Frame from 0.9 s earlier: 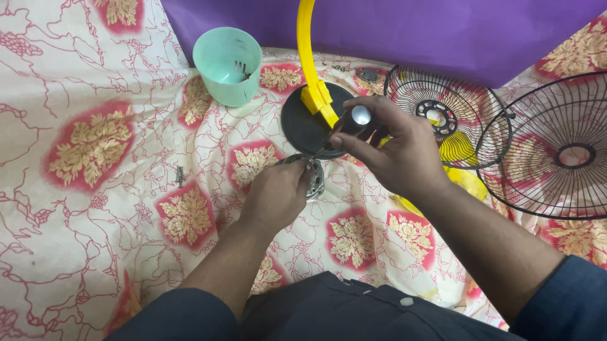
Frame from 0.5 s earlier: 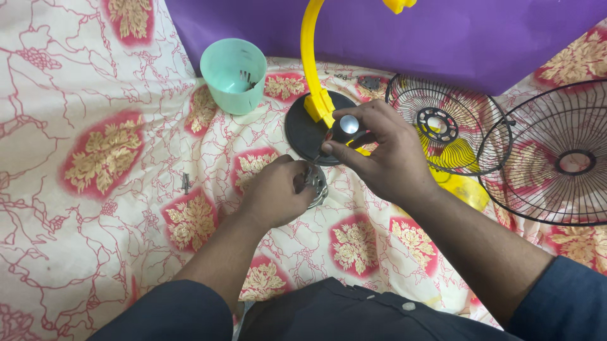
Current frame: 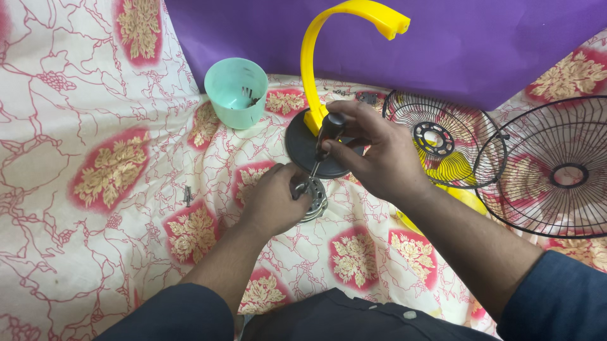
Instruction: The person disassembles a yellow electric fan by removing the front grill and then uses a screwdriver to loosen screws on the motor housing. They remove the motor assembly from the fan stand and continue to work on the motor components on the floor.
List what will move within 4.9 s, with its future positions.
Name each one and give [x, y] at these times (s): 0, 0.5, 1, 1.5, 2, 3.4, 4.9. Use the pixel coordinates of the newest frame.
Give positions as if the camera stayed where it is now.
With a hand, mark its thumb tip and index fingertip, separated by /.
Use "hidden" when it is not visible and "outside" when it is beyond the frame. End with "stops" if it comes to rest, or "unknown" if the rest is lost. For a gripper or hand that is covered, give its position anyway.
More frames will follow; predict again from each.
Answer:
left hand: [308, 197]/[303, 180] [310, 214]/[293, 180] [309, 213]/[294, 176] [301, 164]/[311, 142] [334, 168]/[336, 144] [346, 156]/[330, 132] [345, 148]/[342, 125]
right hand: [326, 148]/[333, 107] [343, 143]/[336, 116] [338, 149]/[333, 123] [343, 137]/[343, 116] [347, 141]/[343, 129] [339, 146]/[343, 126] [346, 136]/[340, 112]

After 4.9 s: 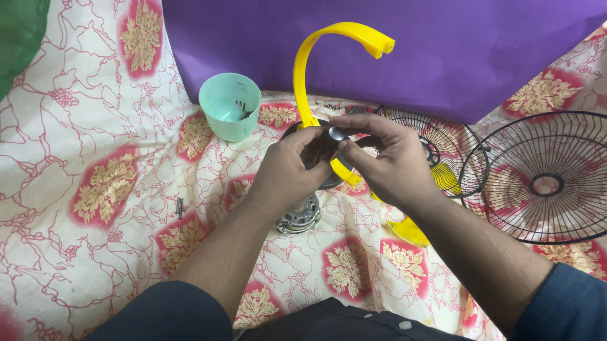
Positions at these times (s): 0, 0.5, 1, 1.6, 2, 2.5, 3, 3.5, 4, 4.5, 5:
dark-handled screwdriver with silver cap: [324, 154] [324, 155] [322, 153] [319, 153] [322, 149] [324, 155] [325, 152] [325, 157] [323, 156] [329, 165] [340, 162]
left hand: [340, 158]/[336, 136] [337, 164]/[334, 128] [336, 159]/[330, 134] [336, 160]/[328, 134] [335, 155]/[334, 126] [341, 169]/[335, 136] [339, 163]/[335, 128] [339, 163]/[338, 131] [337, 169]/[335, 135] [299, 199]/[296, 192] [308, 206]/[288, 195]
right hand: [340, 147]/[334, 124] [336, 147]/[331, 121] [332, 144]/[330, 121] [334, 143]/[337, 123] [338, 140]/[339, 125] [332, 148]/[332, 128] [334, 144]/[332, 115] [332, 152]/[329, 117] [331, 148]/[329, 126] [331, 160]/[329, 134] [356, 157]/[357, 131]

